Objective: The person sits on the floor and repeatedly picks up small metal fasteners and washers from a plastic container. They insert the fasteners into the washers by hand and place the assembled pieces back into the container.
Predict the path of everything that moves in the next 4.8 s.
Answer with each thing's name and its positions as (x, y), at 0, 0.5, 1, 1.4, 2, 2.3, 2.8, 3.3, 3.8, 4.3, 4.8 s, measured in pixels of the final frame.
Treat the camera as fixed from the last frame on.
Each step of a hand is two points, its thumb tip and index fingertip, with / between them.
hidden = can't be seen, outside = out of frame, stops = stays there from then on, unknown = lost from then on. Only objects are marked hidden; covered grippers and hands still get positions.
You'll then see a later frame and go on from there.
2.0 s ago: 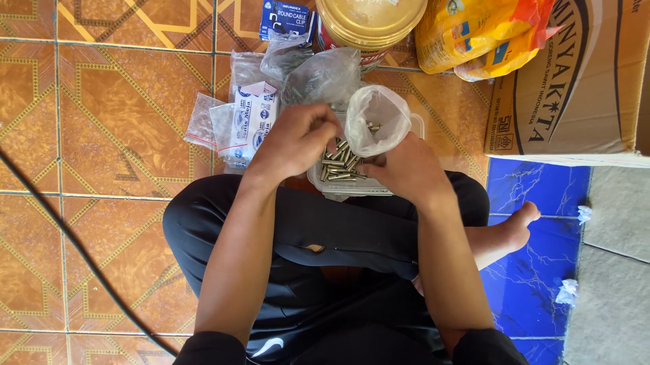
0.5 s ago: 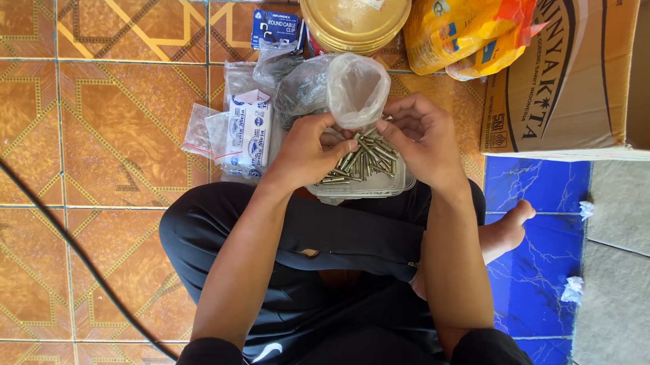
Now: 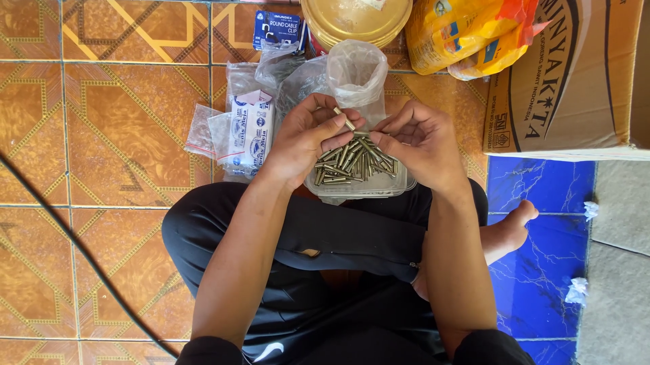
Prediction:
metal sleeve anchor: (344, 119) (354, 127) (328, 115) (327, 118) (317, 111) (321, 110) (338, 116) (307, 98) (312, 101) (317, 103) (337, 124)
small metal washer: hidden hidden hidden hidden hidden hidden hidden hidden hidden (331, 146) (346, 155)
left hand: (344, 115)/(339, 108) (357, 125)/(350, 116) (328, 112)/(322, 104) (330, 116)/(323, 108) (319, 108)/(314, 101) (322, 105)/(316, 101) (347, 122)/(341, 110) (314, 106)/(310, 94) (318, 108)/(316, 96) (323, 113)/(320, 100) (337, 133)/(339, 117)
right hand: (369, 140)/(386, 133) (351, 144)/(371, 135) (325, 154)/(353, 153) (337, 152)/(347, 147) (343, 150)/(342, 144) (350, 129)/(350, 130) (341, 131)/(353, 126) (320, 146)/(318, 145) (322, 143)/(325, 141) (333, 153)/(332, 144) (349, 161)/(344, 152)

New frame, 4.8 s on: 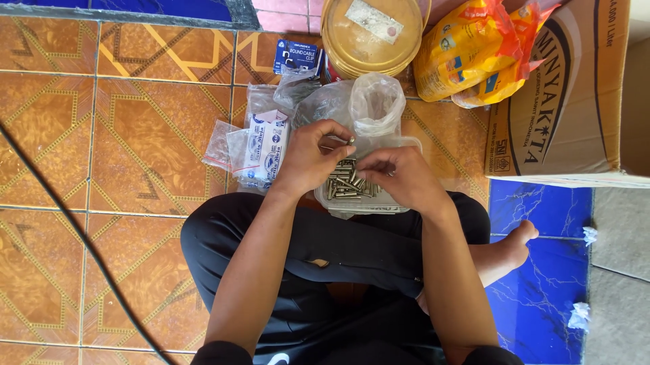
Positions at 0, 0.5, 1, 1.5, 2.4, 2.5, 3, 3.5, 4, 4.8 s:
metal sleeve anchor: (350, 142) (364, 152) (365, 152) (368, 150) (357, 134) (357, 134) (353, 130) (350, 130) (359, 142) (363, 142)
small metal washer: (357, 170) (368, 151) (366, 151) (368, 150) (357, 134) (357, 133) (353, 130) (350, 130) hidden hidden
left hand: (350, 150)/(352, 135) (361, 157)/(363, 146) (361, 155)/(364, 148) (362, 153)/(367, 144) (359, 140)/(359, 127) (357, 140)/(358, 128) (355, 138)/(354, 125) (354, 137)/(351, 125) (362, 144)/(363, 133) (361, 146)/(364, 140)
right hand: (360, 176)/(355, 168) (371, 151)/(372, 143) (367, 148)/(370, 141) (373, 143)/(373, 140) (343, 174)/(342, 167) (339, 172)/(339, 166) (344, 155)/(348, 161) (346, 160)/(347, 157) (359, 143)/(368, 135) (357, 143)/(368, 136)

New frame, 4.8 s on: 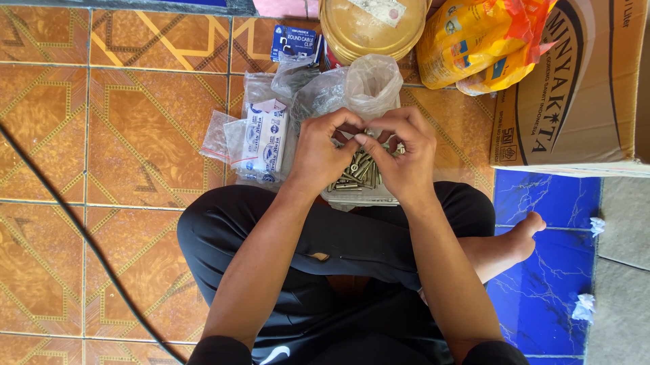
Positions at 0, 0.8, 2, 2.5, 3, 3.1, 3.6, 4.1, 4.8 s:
metal sleeve anchor: (364, 132) (368, 133) (367, 129) (367, 131) (367, 127) (367, 127) (370, 128) (372, 132) (386, 135)
left hand: (361, 135)/(365, 129) (363, 133)/(367, 128) (364, 134)/(365, 126) (363, 131)/(367, 126) (362, 130)/(365, 124) (363, 129)/(366, 125) (367, 131)/(368, 126) (368, 130)/(373, 122) (381, 136)/(384, 128)
right hand: (357, 133)/(369, 125) (357, 133)/(367, 118) (355, 134)/(368, 116) (357, 132)/(372, 112) (360, 131)/(370, 116) (362, 130)/(378, 122) (359, 133)/(371, 114) (366, 135)/(380, 131) (376, 143)/(387, 119)

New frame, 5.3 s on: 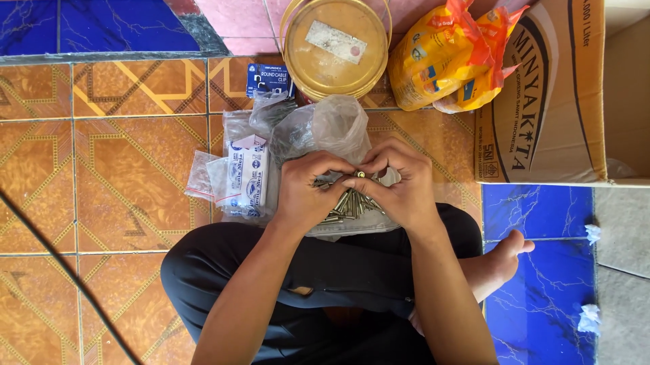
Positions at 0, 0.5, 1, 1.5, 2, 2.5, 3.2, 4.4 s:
clear plastic bag with rolled rim: (339, 127) (339, 127) (346, 135) (361, 172) (367, 171) (337, 154) (333, 149) (333, 149)
metal sleeve anchor: (360, 175) (354, 175) (412, 128) (386, 163) (367, 166) hidden hidden hidden
left hand: (358, 173)/(358, 170) (362, 184)/(349, 171) (331, 161)/(337, 123) (352, 192)/(347, 164) (355, 192)/(355, 165) (321, 179)/(321, 130) (298, 145)/(310, 157) (319, 177)/(318, 174)
right hand: (343, 181)/(361, 171) (349, 178)/(359, 165) (419, 138)/(424, 132) (381, 166)/(394, 153) (357, 169)/(370, 155) (415, 151)/(387, 176) (358, 202)/(359, 190) (336, 210)/(336, 198)

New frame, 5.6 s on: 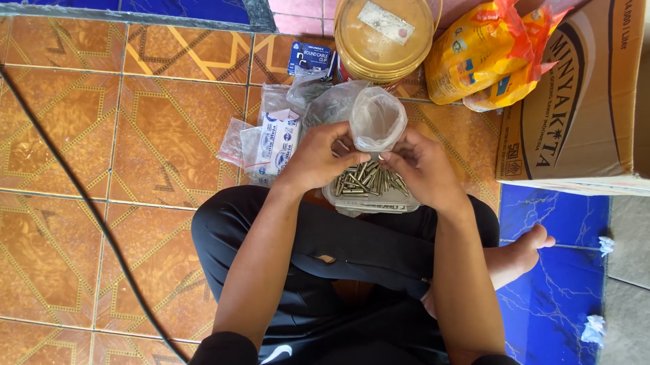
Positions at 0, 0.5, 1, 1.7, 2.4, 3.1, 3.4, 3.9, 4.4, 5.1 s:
left hand: (367, 156)/(362, 143) (369, 158)/(369, 137) (358, 139)/(364, 130) (354, 159)/(355, 149) (350, 142)/(350, 141) (353, 143)/(351, 142) (353, 144)/(353, 142) (354, 144)/(352, 142) (356, 144)/(360, 139) (367, 169)/(375, 148)
right hand: (378, 153)/(380, 147) (383, 160)/(384, 150) (378, 181)/(374, 176) (363, 178)/(363, 169) (356, 179)/(352, 171) (365, 175)/(364, 164) (363, 174)/(363, 164) (360, 178)/(360, 166) (375, 167)/(374, 155) (374, 160)/(376, 140)

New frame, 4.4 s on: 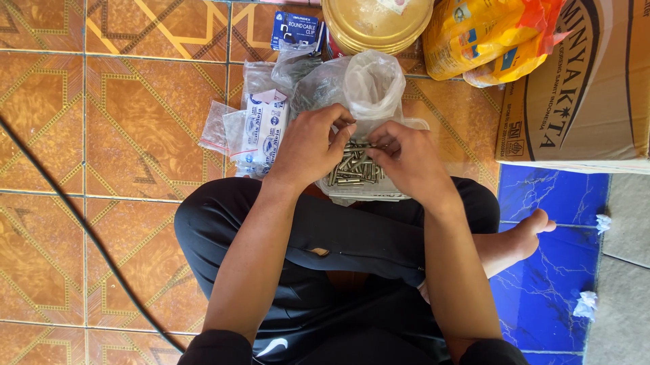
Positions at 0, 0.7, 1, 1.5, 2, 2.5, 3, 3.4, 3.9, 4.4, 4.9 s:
metal sleeve anchor: hidden (363, 139) (353, 122) (345, 116) (351, 119) (363, 130) (365, 142) (362, 150) (357, 146) (361, 145) (364, 143)
thin metal bolt: (368, 146) (378, 138) (384, 139) (382, 131) (378, 132) hidden hidden hidden hidden hidden hidden
left hand: (350, 129)/(354, 123) (363, 157)/(372, 135) (367, 138)/(365, 122) (360, 125)/(355, 110) (366, 134)/(363, 112) (374, 142)/(374, 125) (372, 155)/(373, 137) (363, 151)/(375, 144) (360, 152)/(372, 145) (361, 150)/(370, 140) (363, 148)/(372, 138)
right hand: (371, 154)/(370, 141) (371, 147)/(373, 124) (384, 134)/(394, 120) (379, 140)/(401, 133) (371, 139)/(391, 132) (354, 143)/(374, 141) (394, 170)/(388, 165) (383, 175)/(380, 165) (380, 168)/(378, 165) (382, 155)/(386, 149) (366, 153)/(375, 136)

